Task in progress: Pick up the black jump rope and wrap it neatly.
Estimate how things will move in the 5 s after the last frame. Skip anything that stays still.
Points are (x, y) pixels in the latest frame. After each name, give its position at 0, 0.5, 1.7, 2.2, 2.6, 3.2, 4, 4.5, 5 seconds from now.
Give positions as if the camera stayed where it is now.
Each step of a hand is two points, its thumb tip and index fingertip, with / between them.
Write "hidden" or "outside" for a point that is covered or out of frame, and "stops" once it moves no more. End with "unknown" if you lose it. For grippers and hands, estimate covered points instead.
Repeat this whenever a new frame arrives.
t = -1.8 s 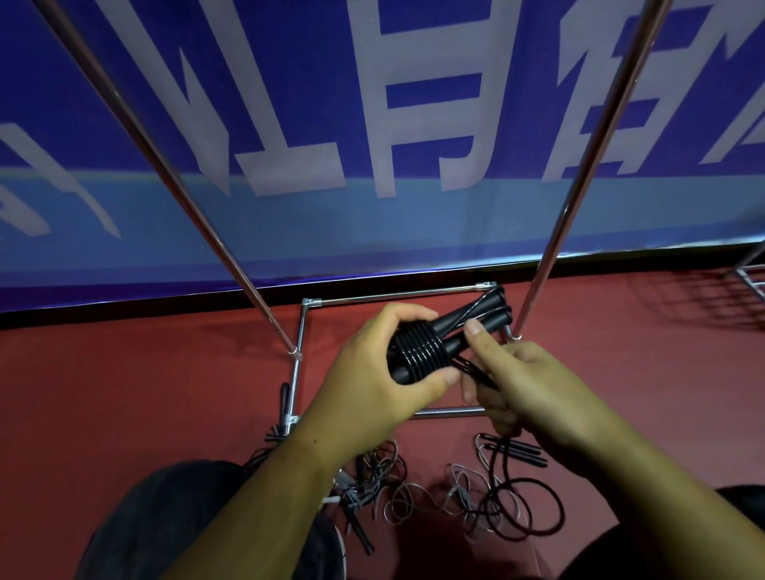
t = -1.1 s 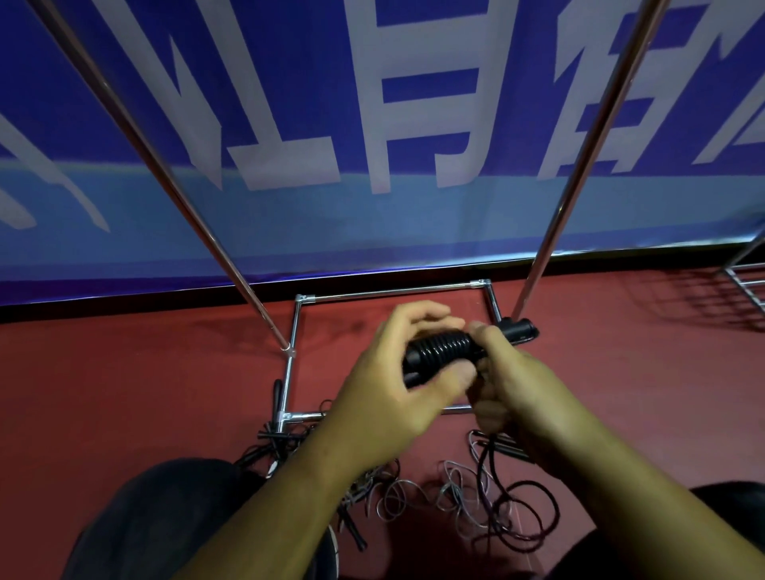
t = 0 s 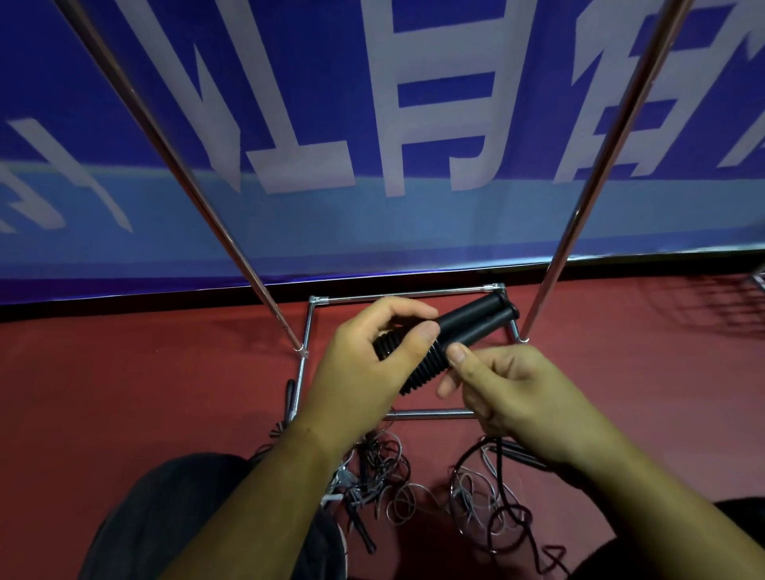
black jump rope: (440, 337) (441, 335) (436, 353) (444, 345) (440, 334) (429, 323) (452, 338) (441, 341) (441, 338)
left hand: (430, 327)/(436, 317) (453, 362)/(444, 319) (376, 287)/(435, 328) (360, 282)/(439, 314) (447, 348)/(446, 310) (438, 339)/(435, 293) (411, 299)/(439, 304) (450, 361)/(448, 311) (445, 346)/(444, 309)
right hand: (450, 349)/(443, 399) (454, 345)/(462, 405) (436, 356)/(461, 406) (449, 334)/(466, 399) (456, 334)/(470, 387) (447, 346)/(452, 387) (461, 320)/(486, 386) (456, 333)/(458, 401) (467, 326)/(455, 377)

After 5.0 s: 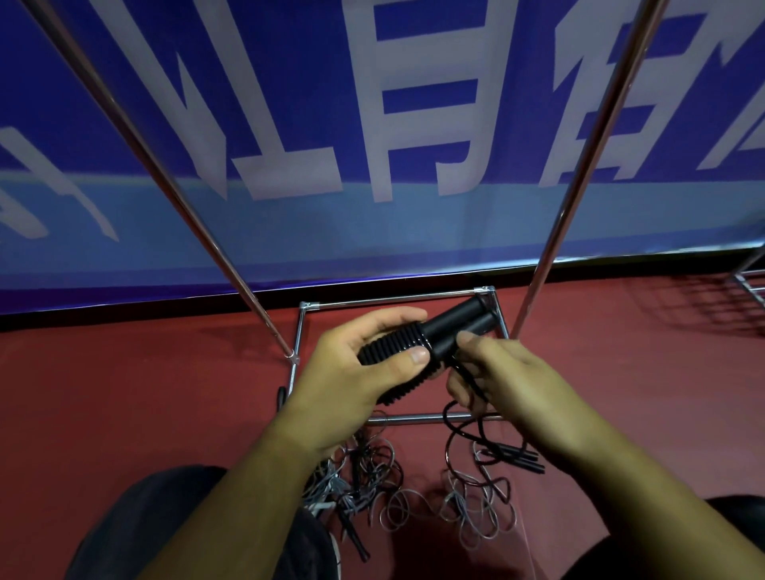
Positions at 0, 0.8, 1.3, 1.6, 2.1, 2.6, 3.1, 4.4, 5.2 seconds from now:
black jump rope: (424, 344) (424, 349) (410, 335) (447, 362) (420, 357) (418, 357) (422, 345) (416, 343) (433, 414)
left hand: (428, 353)/(427, 315) (429, 368)/(434, 326) (419, 354)/(418, 311) (441, 384)/(451, 294) (356, 297)/(427, 323) (353, 303)/(409, 315) (341, 291)/(361, 367) (421, 352)/(421, 317) (436, 438)/(445, 420)
right hand: (451, 332)/(439, 384) (427, 391)/(451, 418) (435, 336)/(428, 388) (452, 327)/(463, 399) (431, 336)/(454, 395) (426, 344)/(459, 411) (431, 346)/(464, 409) (440, 359)/(435, 390) (430, 422)/(454, 435)

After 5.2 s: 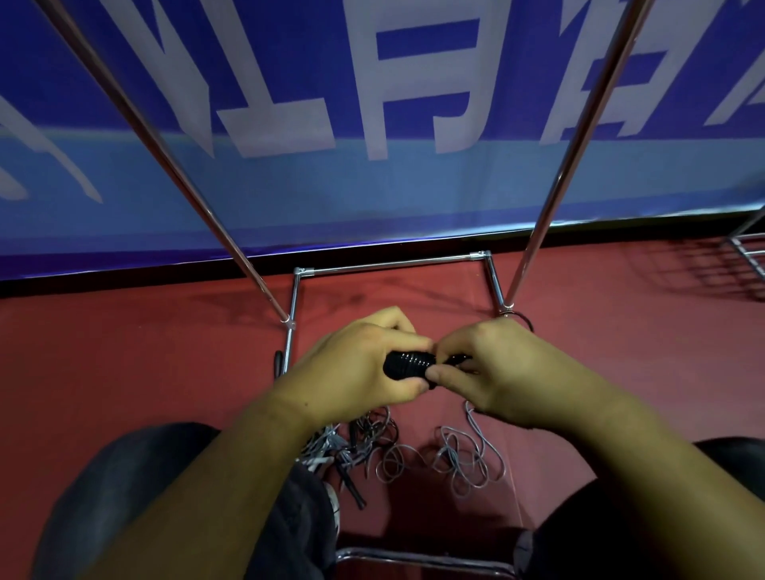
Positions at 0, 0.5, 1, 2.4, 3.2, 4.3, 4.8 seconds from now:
black jump rope: (428, 365) (411, 373) (420, 355) (420, 317) (415, 302) (428, 370) (422, 359)
left hand: (430, 387)/(440, 370) (433, 404)/(418, 363) (431, 380)/(438, 351) (437, 338)/(433, 294) (417, 322)/(425, 283) (443, 395)/(434, 357) (431, 393)/(431, 341)
right hand: (425, 372)/(448, 384) (412, 373)/(433, 392) (429, 325)/(458, 360) (444, 319)/(447, 340) (432, 306)/(447, 370) (435, 366)/(457, 377) (420, 314)/(461, 362)

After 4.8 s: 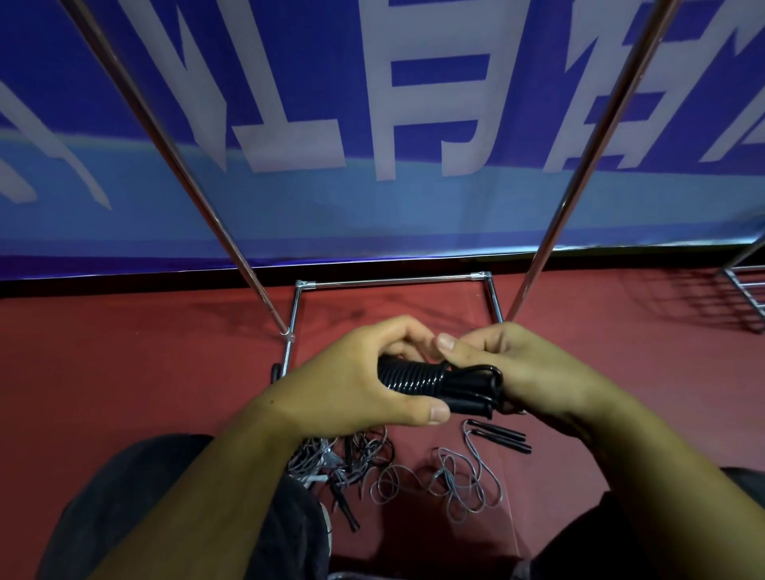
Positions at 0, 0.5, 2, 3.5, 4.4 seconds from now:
black jump rope: (433, 380) (428, 330) (421, 391) (410, 323) (432, 374)
left hand: (441, 415)/(441, 363) (439, 342)/(445, 308) (440, 414)/(434, 403) (428, 328)/(433, 300) (443, 389)/(450, 357)
right hand: (432, 336)/(471, 385) (443, 321)/(440, 362) (426, 395)/(451, 402) (437, 324)/(429, 361) (443, 378)/(456, 391)

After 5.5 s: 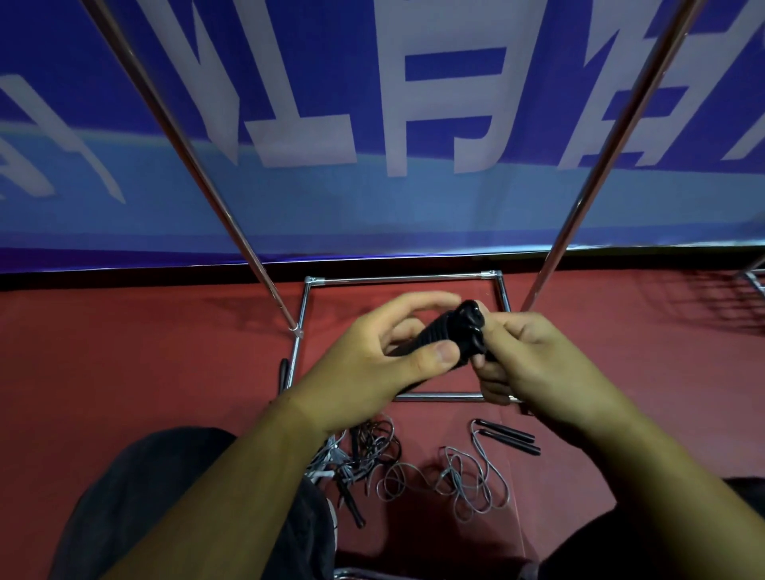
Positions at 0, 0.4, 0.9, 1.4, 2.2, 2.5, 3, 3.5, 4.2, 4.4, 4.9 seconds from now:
black jump rope: (435, 336) (426, 322) (429, 321) (433, 324) (473, 385) (479, 376) (476, 373) (482, 346) (467, 339) (465, 338) (458, 344)
left hand: (462, 347)/(467, 308) (448, 326)/(457, 291) (454, 325)/(458, 286) (458, 341)/(458, 297) (441, 328)/(456, 323) (443, 323)/(448, 325) (436, 304)/(444, 277) (430, 311)/(440, 281) (432, 324)/(445, 305) (430, 328)/(436, 334) (431, 338)/(421, 345)
right hand: (472, 304)/(486, 365) (459, 321)/(460, 361) (477, 307)/(460, 314) (433, 326)/(414, 334) (470, 302)/(440, 344) (467, 301)/(455, 341) (464, 307)/(461, 342) (463, 320)/(463, 336) (445, 334)/(459, 344) (444, 336)/(454, 343) (440, 345)/(449, 353)

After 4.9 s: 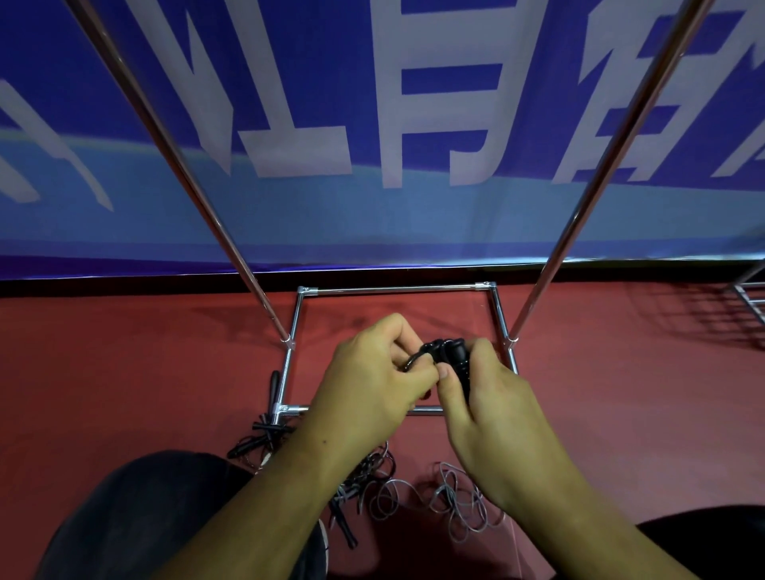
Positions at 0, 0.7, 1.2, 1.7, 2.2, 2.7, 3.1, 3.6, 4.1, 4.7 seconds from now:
black jump rope: (458, 366) (478, 366) (477, 384) (480, 354) (485, 353) (481, 359) (478, 369) (472, 402) (473, 407) (461, 409)
left hand: (429, 359)/(419, 366) (448, 357)/(454, 314) (449, 343)/(450, 305) (445, 339)/(448, 319) (457, 330)/(465, 309) (443, 347)/(452, 325) (441, 339)/(444, 343) (440, 340)/(450, 349) (381, 303)/(391, 302) (381, 294)/(388, 265)
right hand: (439, 368)/(448, 375) (455, 345)/(457, 361) (464, 340)/(457, 358) (465, 343)/(458, 360) (470, 342)/(467, 356) (452, 353)/(460, 362) (444, 361)/(454, 362) (482, 323)/(441, 351) (473, 328)/(451, 382) (451, 345)/(440, 376)

